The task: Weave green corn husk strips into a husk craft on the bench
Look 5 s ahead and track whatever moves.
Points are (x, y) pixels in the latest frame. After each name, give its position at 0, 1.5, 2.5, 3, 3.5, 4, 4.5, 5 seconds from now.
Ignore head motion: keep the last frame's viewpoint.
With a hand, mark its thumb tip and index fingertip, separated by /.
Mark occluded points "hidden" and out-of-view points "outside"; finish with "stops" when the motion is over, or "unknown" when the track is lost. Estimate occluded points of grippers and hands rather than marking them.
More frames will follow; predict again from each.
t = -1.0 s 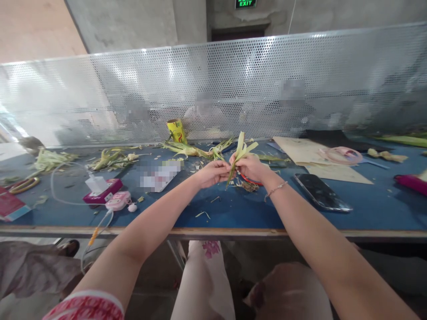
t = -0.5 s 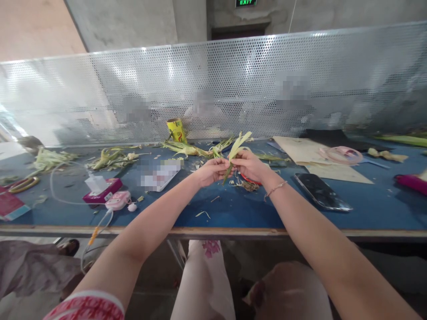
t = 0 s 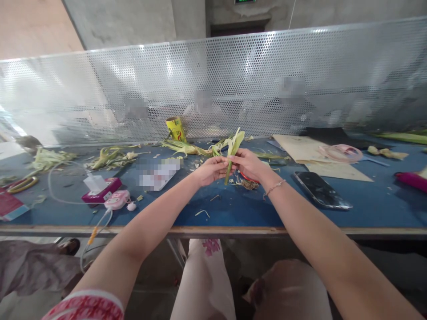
green corn husk bundle: (232, 154) (219, 151) (228, 153) (226, 152) (208, 144) (204, 144) (214, 147) (222, 152)
brown twine bundle: (248, 184) (248, 184) (247, 184) (244, 185) (225, 184) (201, 180) (202, 181) (204, 182)
left hand: (231, 163)/(230, 163) (225, 160)/(220, 160) (231, 166)/(228, 164) (228, 162)/(225, 161) (210, 149)/(208, 149) (205, 147)/(204, 147) (220, 159)/(216, 157) (227, 163)/(223, 162)
right hand: (227, 158)/(228, 159) (236, 166)/(239, 167) (236, 157)/(239, 165) (235, 160)/(233, 165) (242, 160)/(246, 166) (248, 149)/(256, 155) (242, 152)/(241, 155) (228, 161)/(229, 160)

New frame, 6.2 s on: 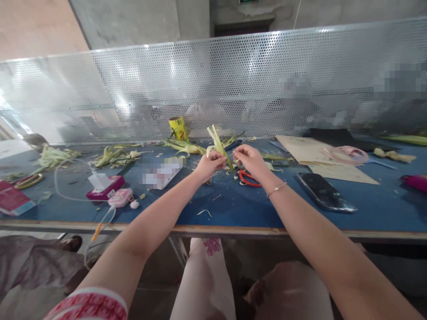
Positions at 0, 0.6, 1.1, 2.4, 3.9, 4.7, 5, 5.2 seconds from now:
brown twine bundle: (208, 181) (210, 181) (211, 180) hidden (215, 179) (216, 180) stops
right hand: (233, 152)/(235, 155) (225, 163)/(224, 165) (228, 165)/(225, 165) (227, 164)/(226, 164) (229, 157)/(232, 159) (227, 165)/(226, 168) (228, 163)/(227, 166) (228, 162)/(229, 165)

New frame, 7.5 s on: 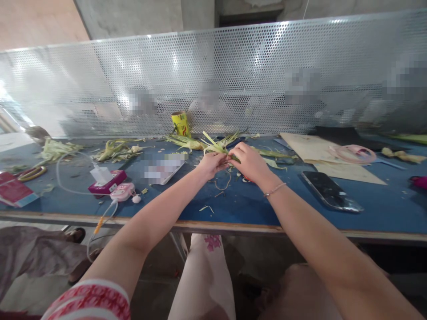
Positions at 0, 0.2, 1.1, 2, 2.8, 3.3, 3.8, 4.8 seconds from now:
right hand: (230, 160)/(228, 158) (229, 159)/(228, 159) (234, 158)/(231, 161) (230, 155)/(233, 161) (237, 150)/(240, 146) (238, 147)/(242, 147) (240, 143)/(242, 144) (234, 147)/(235, 157)

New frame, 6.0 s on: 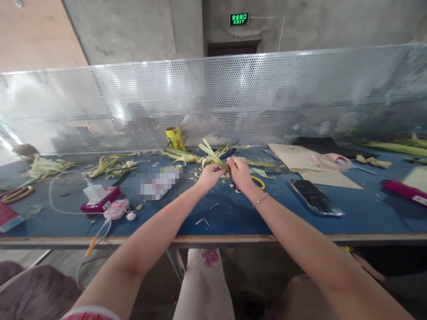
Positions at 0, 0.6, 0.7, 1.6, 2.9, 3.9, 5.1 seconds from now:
green corn husk bundle: (216, 158) (218, 159) (218, 159) (219, 160) (229, 172) (219, 172) (214, 167)
brown twine bundle: hidden hidden hidden hidden (213, 188) (206, 191) (202, 189)
left hand: (226, 170)/(224, 173) (232, 171)/(221, 176) (231, 172)/(223, 177) (234, 173)/(221, 181) (228, 167)/(220, 169) (219, 156)/(210, 165) (214, 153)/(202, 163)
right hand: (229, 159)/(228, 167) (230, 155)/(232, 167) (231, 155)/(232, 167) (231, 159)/(235, 169) (234, 155)/(237, 164) (226, 158)/(230, 172) (218, 161)/(221, 171)

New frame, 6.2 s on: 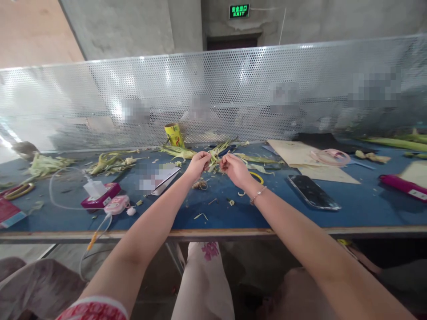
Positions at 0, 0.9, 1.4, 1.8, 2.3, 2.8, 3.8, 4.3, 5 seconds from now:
green corn husk bundle: (214, 164) (220, 170) (220, 170) (220, 170) (220, 170) (220, 170) (220, 170) (220, 170) (224, 172)
left hand: (215, 153)/(209, 158) (217, 159)/(212, 162) (222, 163)/(217, 165) (220, 163)/(218, 164) (221, 163)/(218, 167) (221, 162)/(217, 166) (225, 166)/(222, 166) (226, 167)/(223, 168) (224, 168)/(223, 171)
right hand: (225, 154)/(227, 163) (231, 152)/(232, 153) (222, 163)/(225, 163) (222, 166)/(222, 164) (224, 164)/(225, 163) (219, 170)/(221, 170) (220, 168)/(222, 166) (222, 166)/(223, 164) (223, 164)/(223, 162)

